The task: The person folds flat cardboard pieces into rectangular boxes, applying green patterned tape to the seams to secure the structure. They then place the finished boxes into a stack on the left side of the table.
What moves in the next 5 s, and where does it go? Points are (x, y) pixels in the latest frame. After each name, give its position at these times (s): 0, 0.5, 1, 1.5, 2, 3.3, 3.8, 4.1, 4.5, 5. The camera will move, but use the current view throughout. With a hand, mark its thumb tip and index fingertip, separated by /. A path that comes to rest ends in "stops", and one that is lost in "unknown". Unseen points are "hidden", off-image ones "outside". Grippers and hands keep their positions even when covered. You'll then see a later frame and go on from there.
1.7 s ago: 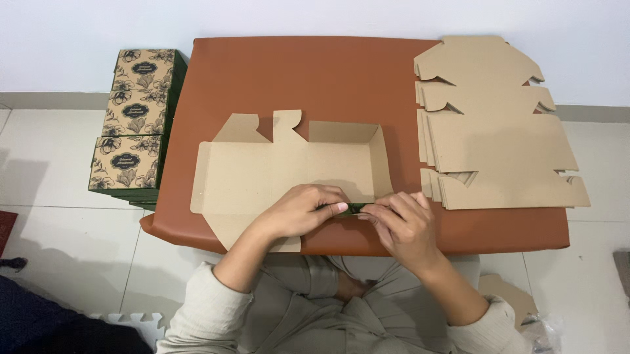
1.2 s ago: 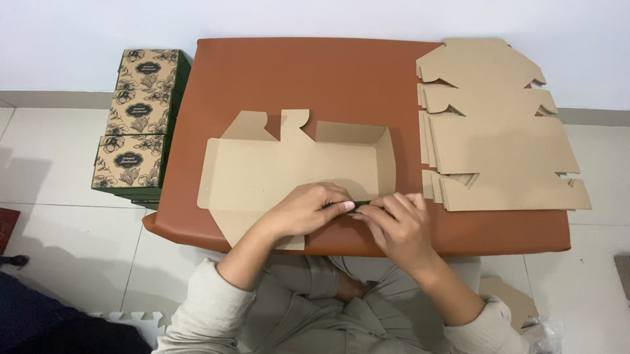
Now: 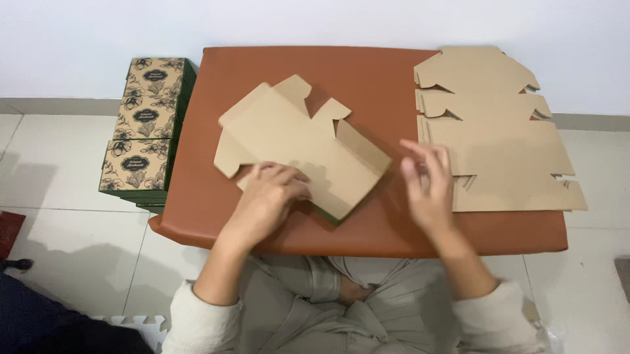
floral kraft and green cardboard box: (303, 149) (298, 147) (318, 152) (322, 138) (322, 144) (314, 134) (318, 137) (326, 140) stops
left hand: (298, 195)/(306, 199) (241, 181)/(233, 189) (247, 121)/(244, 121) (273, 114)/(238, 80) (284, 148)/(294, 131) (256, 124)/(269, 110) (333, 210)/(319, 201) (325, 196)/(326, 193) (324, 193)/(324, 198) (328, 193)/(329, 195)
right hand: (405, 159)/(403, 142) (365, 116)/(363, 134) (339, 118)/(350, 105) (370, 105)/(378, 83) (347, 135)/(347, 114) (371, 146)/(360, 139) (381, 167)/(362, 164) (357, 177)/(354, 179) (351, 179)/(353, 182) (352, 182)/(352, 185)

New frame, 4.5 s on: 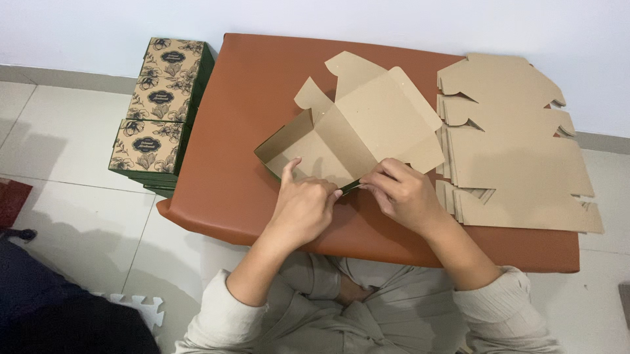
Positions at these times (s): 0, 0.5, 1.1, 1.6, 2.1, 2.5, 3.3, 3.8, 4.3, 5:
floral kraft and green cardboard box: (345, 141) (345, 139) (343, 139) (341, 137) (338, 135) (318, 132) (301, 140) stops
left hand: (336, 193)/(335, 198) (340, 193)/(340, 196) (340, 194)/(339, 199) (329, 204)/(340, 200) (280, 191)/(288, 196) (307, 195)/(313, 185) (302, 197)/(303, 198) (306, 191)/(307, 196) (307, 188)/(304, 185) (314, 189)/(309, 189)
right hand: (365, 182)/(367, 185) (365, 184)/(366, 187) (356, 190)/(352, 185) (350, 197)/(348, 197) (339, 217)/(340, 184) (380, 194)/(368, 188) (338, 202)/(336, 199) (340, 202)/(341, 202) (331, 199)/(334, 196) (330, 199)/(333, 194)

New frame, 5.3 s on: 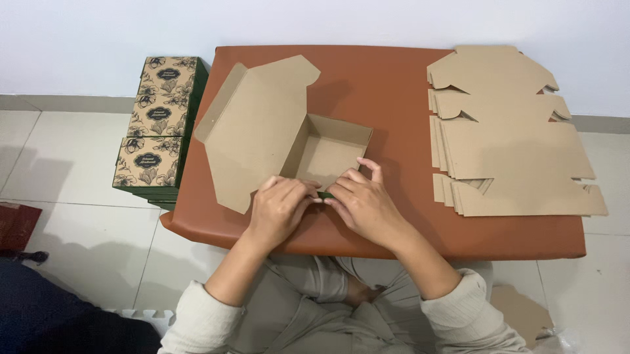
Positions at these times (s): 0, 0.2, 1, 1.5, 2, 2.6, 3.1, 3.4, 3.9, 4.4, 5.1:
left hand: (317, 196)/(314, 197) (309, 189)/(307, 189) (314, 191)/(311, 191) (310, 194)/(312, 192) (283, 207)/(282, 190) (288, 188)/(288, 191) (287, 184)/(288, 191) (286, 183)/(283, 192) (288, 183)/(289, 189) (299, 185)/(295, 191) (300, 193)/(306, 189)
right hand: (327, 202)/(331, 195) (327, 201)/(331, 195) (327, 201)/(328, 194) (326, 201)/(328, 193) (326, 200)/(328, 197) (326, 200)/(327, 196) (325, 203)/(325, 197) (323, 204)/(324, 198) (322, 204)/(322, 196) (322, 201)/(327, 196) (315, 208)/(314, 195)

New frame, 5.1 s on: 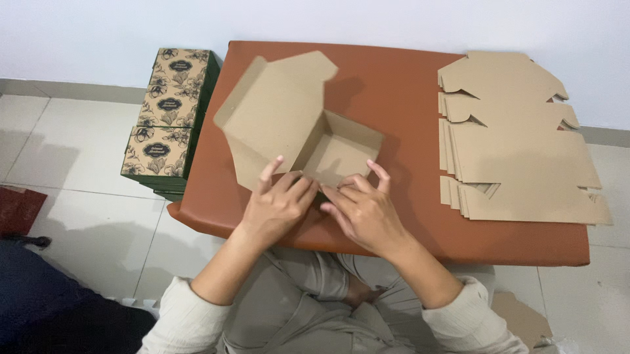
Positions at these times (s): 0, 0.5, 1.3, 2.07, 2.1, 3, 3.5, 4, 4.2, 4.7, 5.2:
floral kraft and green cardboard box: (308, 138) (331, 147) (348, 176) (340, 196) (340, 196) (333, 184) (334, 180) (336, 174) (338, 175) (337, 181) (325, 194)
left hand: (308, 188)/(314, 185) (308, 182)/(310, 182) (284, 152)/(281, 121) (289, 216)/(302, 176) (289, 217)/(301, 177) (297, 219)/(305, 210) (299, 231)/(303, 220) (294, 228)/(301, 218) (291, 230)/(304, 223) (298, 232)/(305, 224) (310, 233)/(296, 196)
right hand: (322, 204)/(322, 191) (390, 97)/(396, 75) (373, 185)/(386, 130) (381, 224)/(380, 172) (385, 218)/(381, 175) (371, 212)/(369, 203) (379, 225)/(373, 210) (383, 229)/(375, 216) (389, 227)/(377, 221) (377, 226)/(374, 223) (364, 234)/(372, 195)

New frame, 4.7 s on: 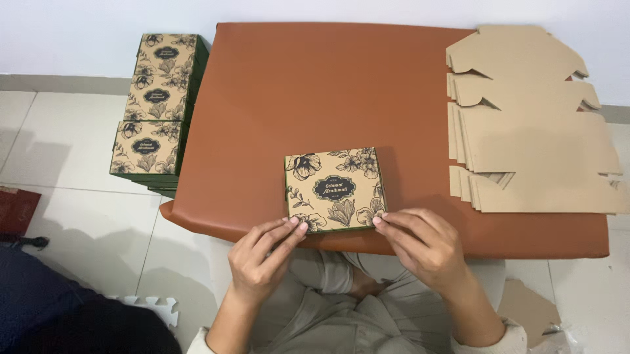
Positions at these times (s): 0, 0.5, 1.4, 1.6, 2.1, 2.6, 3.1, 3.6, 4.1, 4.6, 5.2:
floral kraft and green cardboard box: (335, 190) (333, 193) (203, 104) (128, 55) (144, 39) (147, 31) (167, 25) (146, 37) stops
flat die-cut cardboard blank with green side: (534, 119) (534, 119) (534, 119) (534, 119) (534, 119) (534, 119) (534, 119) (534, 119) (511, 124) (505, 124) (388, 155)
left hand: (296, 235)/(304, 227) (310, 234)/(292, 196) (160, 137)/(153, 126) (93, 75)/(83, 73) (116, 46)/(113, 54) (114, 33)/(121, 46) (156, 39)/(129, 28) (296, 201)/(284, 166) (298, 198)/(289, 166) (295, 199)/(285, 168) (322, 239)/(336, 213)
right hand: (381, 226)/(378, 222) (367, 234)/(375, 192) (343, 224)/(360, 189) (351, 215)/(361, 182) (354, 209)/(382, 170) (362, 213)/(368, 192) (367, 213)/(374, 187) (461, 212)/(473, 181) (495, 211)/(492, 187) (498, 205)/(494, 204) (325, 239)/(323, 227)

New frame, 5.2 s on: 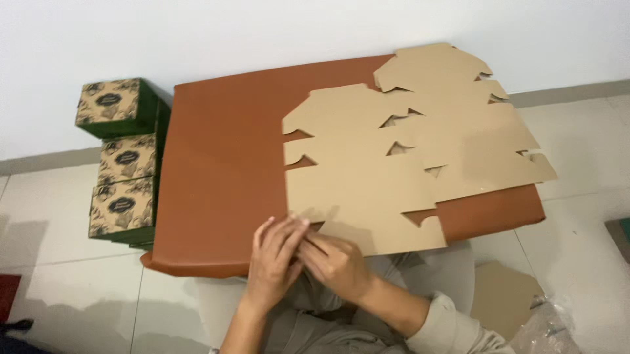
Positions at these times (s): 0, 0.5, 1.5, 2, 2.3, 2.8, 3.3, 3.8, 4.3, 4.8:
flat die-cut cardboard blank with green side: (356, 169) (326, 173) (334, 161) (333, 166) (332, 159) (329, 158) (321, 162) (322, 206) (320, 175) (318, 178)
left hand: (300, 252)/(306, 224) (270, 260)/(272, 232) (286, 211)/(279, 175) (299, 217)/(283, 185) (286, 214)/(281, 181) (301, 255)/(284, 202) (296, 237)/(280, 184) (239, 278)/(267, 251) (260, 204)/(252, 207) (291, 217)/(278, 192)
right hand: (300, 249)/(296, 238) (338, 248)/(321, 228) (342, 197)/(339, 185) (326, 231)/(312, 219) (372, 233)/(361, 225) (328, 245)/(330, 197) (320, 240)/(315, 192) (380, 253)/(348, 242) (334, 167)/(332, 158) (331, 173)/(321, 158)

